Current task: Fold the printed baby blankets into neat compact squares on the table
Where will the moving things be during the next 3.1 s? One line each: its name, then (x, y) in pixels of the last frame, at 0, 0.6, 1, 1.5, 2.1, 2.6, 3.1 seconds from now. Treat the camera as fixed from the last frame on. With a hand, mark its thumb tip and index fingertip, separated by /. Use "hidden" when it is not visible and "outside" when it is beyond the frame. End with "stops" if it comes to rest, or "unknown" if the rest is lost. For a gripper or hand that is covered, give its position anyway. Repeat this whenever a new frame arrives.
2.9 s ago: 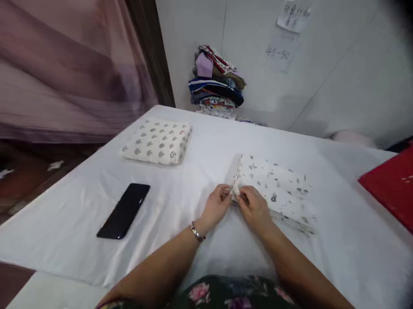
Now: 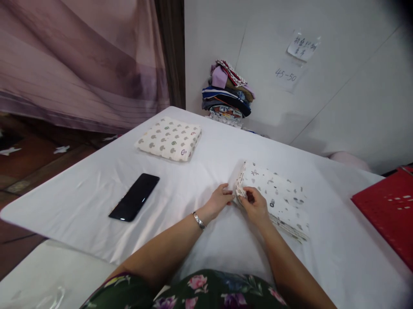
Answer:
right hand: (241, 197)/(242, 191) (239, 199)/(239, 193) (241, 197)/(241, 188) (239, 198)/(241, 190) (241, 197)/(239, 192) (241, 198)/(237, 193) (250, 191)/(243, 187)

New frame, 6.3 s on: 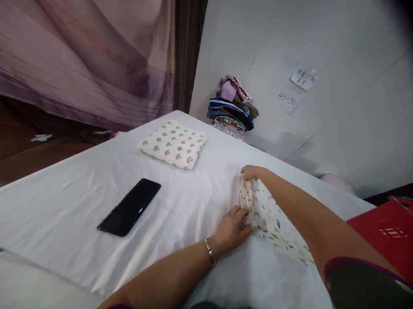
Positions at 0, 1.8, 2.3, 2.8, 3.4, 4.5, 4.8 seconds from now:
folded white blanket with small scattered prints: (272, 219) (271, 218) (273, 218) (272, 218) (264, 215) (273, 207) (274, 209)
left hand: (248, 226)/(250, 216) (247, 227)/(249, 217) (248, 227)/(249, 217) (247, 226)/(249, 216) (246, 224)/(248, 216) (244, 219)/(243, 208) (245, 218)/(241, 205)

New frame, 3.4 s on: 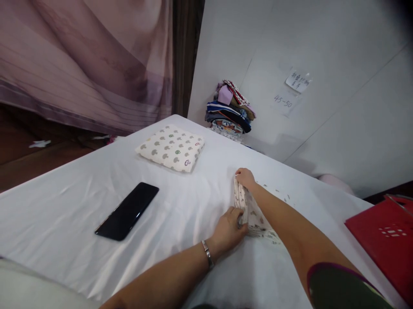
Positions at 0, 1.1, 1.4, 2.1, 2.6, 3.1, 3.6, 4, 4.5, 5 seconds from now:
folded white blanket with small scattered prints: (262, 216) (271, 207) (272, 210) (267, 209) (268, 211) (276, 217) (286, 237) (292, 239) (294, 235) (291, 234)
left hand: (244, 225)/(246, 217) (242, 220)/(240, 210) (243, 219)/(239, 207) (241, 221)/(239, 207) (239, 222)/(238, 207) (251, 233)/(244, 215) (266, 265)/(263, 258) (245, 215)/(245, 210) (250, 203)/(251, 203) (251, 201)/(252, 203)
right hand: (239, 177)/(235, 175) (231, 188)/(234, 178) (253, 191)/(256, 181) (283, 207)/(286, 201) (300, 221)/(302, 218) (312, 236)/(309, 230) (327, 250)/(329, 247) (294, 245)/(294, 227) (273, 250)/(273, 229) (266, 225)/(264, 208)

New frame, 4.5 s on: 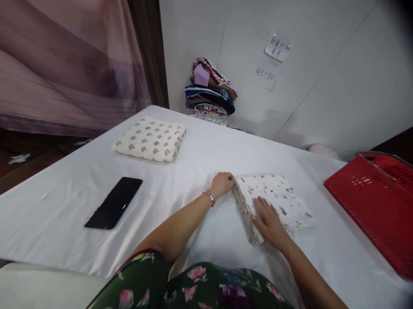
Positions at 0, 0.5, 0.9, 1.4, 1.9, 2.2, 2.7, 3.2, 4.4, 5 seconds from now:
left hand: (232, 181)/(234, 180) (233, 179)/(235, 180) (234, 179)/(236, 179) (238, 185)/(235, 188) (238, 185)/(238, 189) (238, 185)/(238, 189) (237, 183)/(237, 187) (238, 185)/(238, 188) (236, 185)/(235, 185) (236, 183)/(237, 183)
right hand: (253, 216)/(254, 199) (247, 197)/(244, 183) (252, 195)/(248, 183) (250, 195)/(247, 183) (251, 195)/(248, 183) (251, 195)/(248, 184) (250, 195)/(247, 184) (246, 184)/(239, 175) (245, 182)/(238, 177) (243, 181)/(239, 175)

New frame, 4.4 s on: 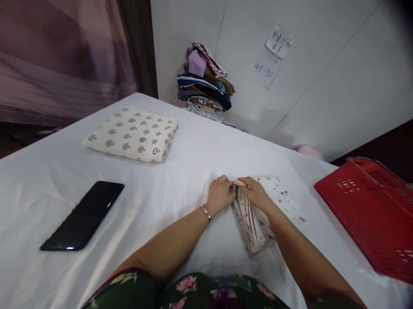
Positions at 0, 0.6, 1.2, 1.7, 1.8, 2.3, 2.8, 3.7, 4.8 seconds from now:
left hand: (234, 190)/(233, 190) (233, 188)/(235, 188) (232, 182)/(232, 184) (230, 180)/(229, 181) (230, 181)/(230, 178) (229, 182)/(234, 177) stops
right hand: (243, 187)/(236, 181) (241, 186)/(237, 179) (269, 182)/(271, 176) (268, 181)/(271, 175) (269, 182)/(270, 176) (251, 243)/(253, 221) (251, 238)/(253, 221) (263, 245)/(258, 227) (262, 244)/(256, 236)

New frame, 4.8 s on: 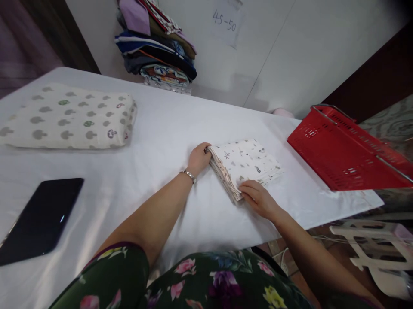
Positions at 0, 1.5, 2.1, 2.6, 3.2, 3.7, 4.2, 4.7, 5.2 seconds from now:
right hand: (244, 195)/(238, 190) (238, 198)/(235, 192) (242, 196)/(239, 192) (240, 201)/(237, 195) (244, 196)/(240, 192) (251, 193)/(244, 189) (244, 196)/(240, 195) (238, 201)/(236, 194) (243, 199)/(238, 190)

